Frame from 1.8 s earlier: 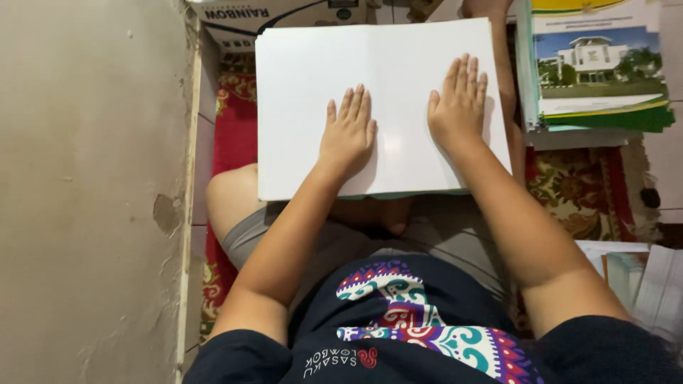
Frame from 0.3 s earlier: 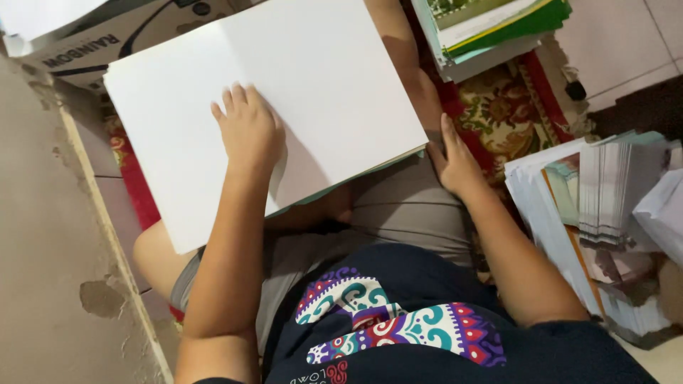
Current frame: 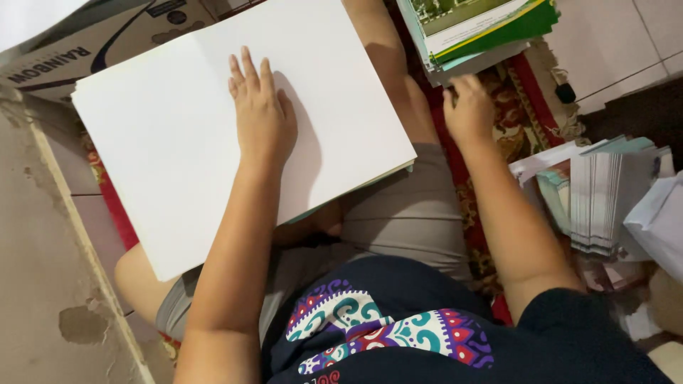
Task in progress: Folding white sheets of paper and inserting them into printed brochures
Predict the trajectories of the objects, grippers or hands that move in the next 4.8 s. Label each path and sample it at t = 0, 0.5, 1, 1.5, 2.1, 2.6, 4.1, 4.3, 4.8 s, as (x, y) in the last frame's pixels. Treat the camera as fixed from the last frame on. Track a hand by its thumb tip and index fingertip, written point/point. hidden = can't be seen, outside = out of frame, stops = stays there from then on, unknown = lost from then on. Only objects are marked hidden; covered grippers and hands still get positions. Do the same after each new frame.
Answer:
yellow and green printed brochure folder with white inside: (482, 19) (462, 3) outside hidden (244, 132) (127, 204) (213, 139) (188, 175) (257, 118)
left hand: (274, 95)/(265, 60) (270, 97)/(263, 67) (270, 96)/(260, 63) (251, 103)/(234, 68) (239, 124)/(223, 97) (250, 138)/(226, 100) (281, 76)/(253, 41) (347, 184)/(335, 139) (255, 26)/outside
right hand: (447, 92)/(451, 81) (434, 67)/(444, 46) (460, 12)/(463, 12) (335, 184)/(335, 155) (419, 109)/(410, 82) (390, 119)/(375, 91) (339, 112)/(322, 83) (342, 114)/(325, 84) (344, 113)/(328, 81)

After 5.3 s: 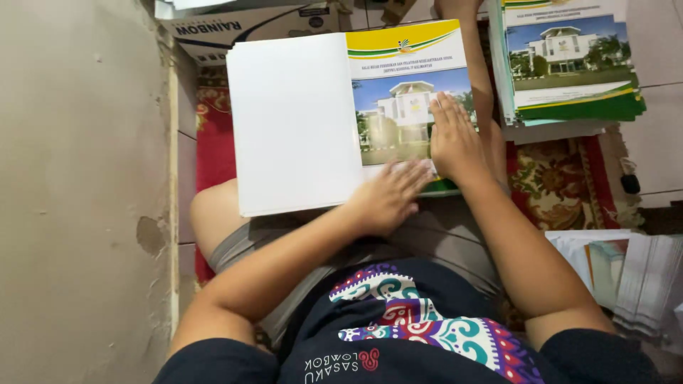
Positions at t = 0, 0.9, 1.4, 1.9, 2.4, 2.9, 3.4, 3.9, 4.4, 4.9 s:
yellow and green printed brochure folder with white inside: (410, 110) (410, 82) (353, 111) (349, 114) (350, 108) (347, 105) (350, 109) (356, 116) stops
left hand: (418, 208)/(432, 175) (367, 155)/(361, 119) (183, 152)/(194, 108) (343, 139)/(327, 111) (340, 135)/(326, 107) (338, 141)/(329, 110) (335, 139)/(326, 108) (368, 139)/(332, 111) (366, 31)/(348, 14) (334, 156)/(324, 127)
right hand: (433, 127)/(431, 101) (500, 77)/(467, 87) (344, 150)/(348, 118) (357, 152)/(351, 118) (331, 50)/(338, 21) (350, 147)/(351, 112) (334, 45)/(341, 13) (410, 123)/(424, 91) (408, 119)/(424, 89) (397, 127)/(407, 94)

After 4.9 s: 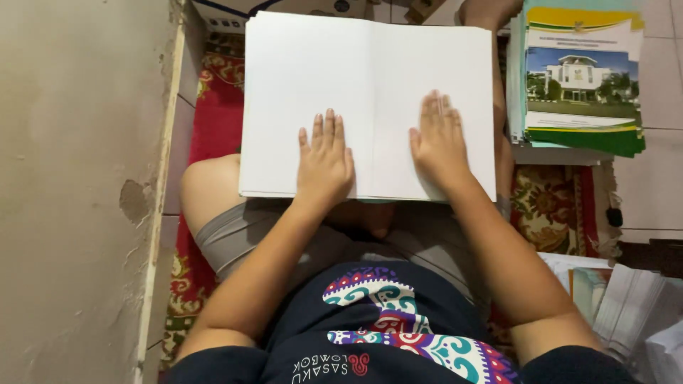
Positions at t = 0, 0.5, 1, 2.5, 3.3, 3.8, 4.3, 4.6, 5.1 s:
yellow and green printed brochure folder with white inside: (371, 110) (369, 105) (371, 108) (364, 109) (304, 106) stops
yellow and green printed brochure folder with white inside: (584, 79) (584, 79) (584, 79) (584, 79) (582, 103) (592, 77) (445, 114) (439, 115) (430, 114)
left hand: (345, 151)/(340, 120) (350, 151)/(337, 114) (360, 148)/(337, 114) (405, 108)/(392, 76) (402, 103)/(392, 72) (401, 106)/(389, 73) (387, 98)/(385, 75) (389, 111)/(385, 85) (393, 117)/(382, 98)
right hand: (412, 131)/(427, 99) (360, 37)/(369, 6) (422, 132)/(443, 100) (472, 180)/(481, 156) (520, 137)/(541, 130) (589, 90)/(592, 105) (489, 142)/(494, 129) (495, 145)/(496, 130) (464, 120)/(500, 105)

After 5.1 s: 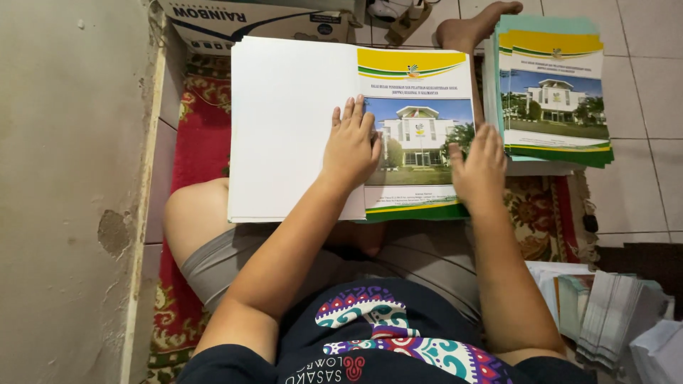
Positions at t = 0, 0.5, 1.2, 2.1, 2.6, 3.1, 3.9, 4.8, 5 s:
left hand: (382, 139)/(371, 120) (387, 131)/(373, 114) (412, 154)/(407, 122) (394, 132)/(384, 102) (394, 136)/(381, 104) (393, 135)/(378, 103) (407, 64)/(395, 38) (375, 185)/(370, 142) (376, 184)/(370, 141)
right hand: (451, 141)/(484, 126) (409, 160)/(422, 131) (414, 159)/(423, 131) (453, 160)/(484, 142) (441, 63)/(467, 44) (456, 64)/(470, 45) (444, 112)/(469, 91) (471, 169)/(485, 159) (482, 164)/(484, 156)

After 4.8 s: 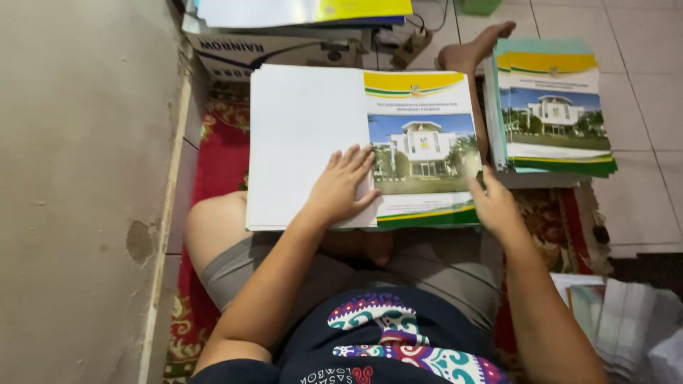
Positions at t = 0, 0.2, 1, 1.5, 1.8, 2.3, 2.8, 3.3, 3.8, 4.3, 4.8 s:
yellow and green printed brochure folder with white inside: (420, 149) (424, 146) (367, 146) stops
left hand: (379, 195)/(374, 155) (379, 194)/(373, 154) (359, 185)/(366, 162) (250, 167)/(236, 139) (319, 166)/(310, 133) (351, 168)/(341, 139) (350, 169)/(340, 140) (349, 166)/(340, 138) (350, 167)/(342, 140) (347, 165)/(339, 139) (368, 164)/(342, 139)
right hand: (470, 179)/(484, 169) (481, 173)/(482, 166) (368, 194)/(372, 160) (358, 196)/(372, 161) (359, 195)/(371, 162) (357, 119)/(364, 92) (361, 155)/(366, 122) (351, 94)/(362, 67) (363, 159)/(369, 129) (361, 107)/(373, 84) (416, 144)/(435, 123)

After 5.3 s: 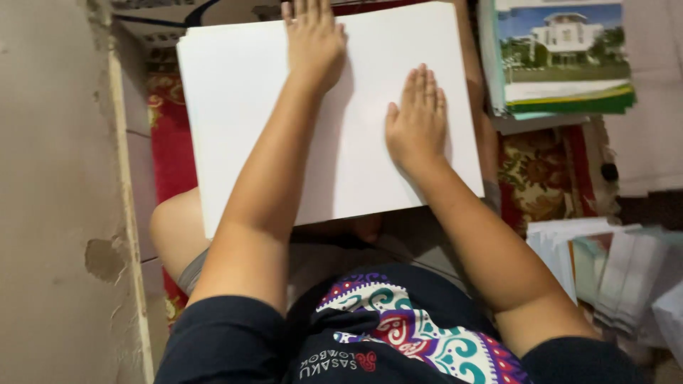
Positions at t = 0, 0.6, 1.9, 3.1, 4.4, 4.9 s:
yellow and green printed brochure folder with white inside: (331, 117) (340, 131) (335, 126) (332, 135) (333, 132) (331, 129)
left hand: (342, 24)/outside (345, 166)/(337, 130) (354, 122)/(349, 87) (355, 123)/(350, 90) (358, 121)/(351, 89) (362, 123)/(352, 87)
right hand: (391, 107)/(414, 71) (395, 105)/(420, 74) (426, 131)/(443, 100) (431, 125)/(454, 94) (432, 125)/(456, 93) (431, 126)/(469, 88)

